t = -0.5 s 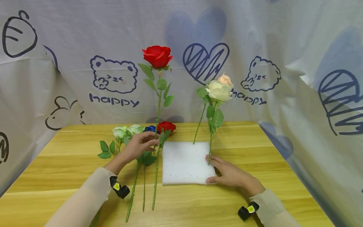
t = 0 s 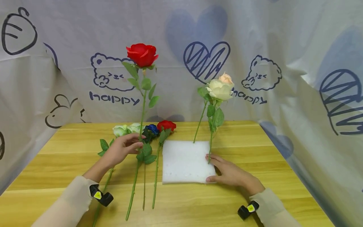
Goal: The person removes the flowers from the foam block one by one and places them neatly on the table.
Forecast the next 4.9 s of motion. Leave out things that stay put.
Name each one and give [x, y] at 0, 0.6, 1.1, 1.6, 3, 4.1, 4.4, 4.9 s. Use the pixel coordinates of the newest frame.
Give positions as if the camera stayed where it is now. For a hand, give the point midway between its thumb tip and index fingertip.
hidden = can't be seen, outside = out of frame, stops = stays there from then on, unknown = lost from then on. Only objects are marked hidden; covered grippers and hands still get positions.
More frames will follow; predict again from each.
red rose: [145, 85] [123, 93] [112, 106] [102, 118] [95, 139] [98, 151] stops
left hand: [145, 140] [123, 148] [109, 155] [95, 164] [82, 183] [83, 191] [82, 190] [82, 183]

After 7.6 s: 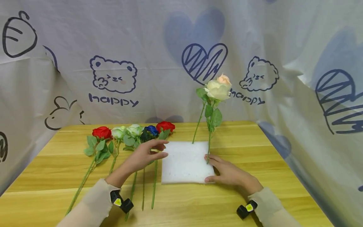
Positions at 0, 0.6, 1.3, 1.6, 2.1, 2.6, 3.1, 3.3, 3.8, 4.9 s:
cream white rose: [213, 115] [213, 115] [213, 115] [213, 115] [213, 115] [214, 116] [215, 116] [215, 116] [214, 116] [207, 107]
left hand: [168, 146] [184, 146] [197, 146] [203, 148] [207, 150] [208, 150] [209, 150] [208, 150] [208, 150] [208, 144]

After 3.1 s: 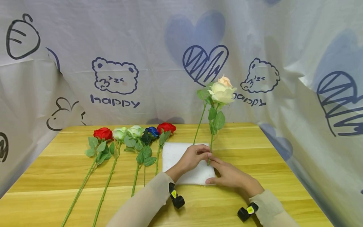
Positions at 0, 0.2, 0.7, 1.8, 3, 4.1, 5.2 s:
cream white rose: [216, 117] [216, 117] [214, 117] [208, 108] [179, 100] [158, 102] [128, 113]
left hand: [210, 151] [209, 151] [209, 151] [209, 146] [184, 137] [160, 139] [128, 147]

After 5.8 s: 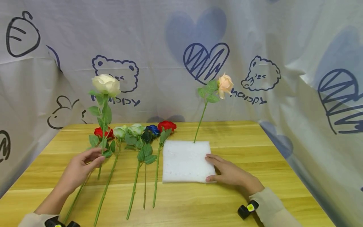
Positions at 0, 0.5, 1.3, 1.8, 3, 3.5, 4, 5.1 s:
cream white rose: [104, 116] [84, 119] [74, 132] [78, 141] [80, 156] stops
left hand: [108, 151] [92, 155] [77, 162] [76, 169] [73, 180] [72, 179] [73, 178] [104, 157]

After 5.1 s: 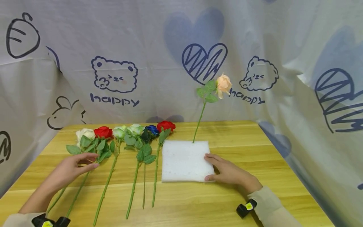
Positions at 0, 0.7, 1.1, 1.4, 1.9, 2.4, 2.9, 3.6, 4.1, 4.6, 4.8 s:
left hand: [103, 157] [127, 145] [140, 139] [150, 136] [164, 133] [174, 131] [183, 129] [192, 130] [196, 131] stops

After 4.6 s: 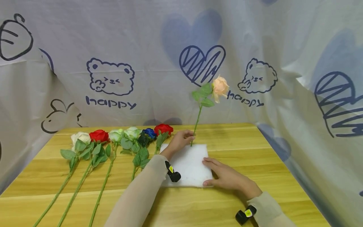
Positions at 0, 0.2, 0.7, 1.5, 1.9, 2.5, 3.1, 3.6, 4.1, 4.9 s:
peach rose: [201, 105] [197, 104] [196, 104] [197, 105] [203, 100] [196, 92] [187, 87] [184, 86] [179, 85] [161, 87]
left hand: [193, 135] [193, 136] [192, 136] [192, 136] [195, 132] [192, 128] [185, 124] [180, 125] [173, 125] [155, 127]

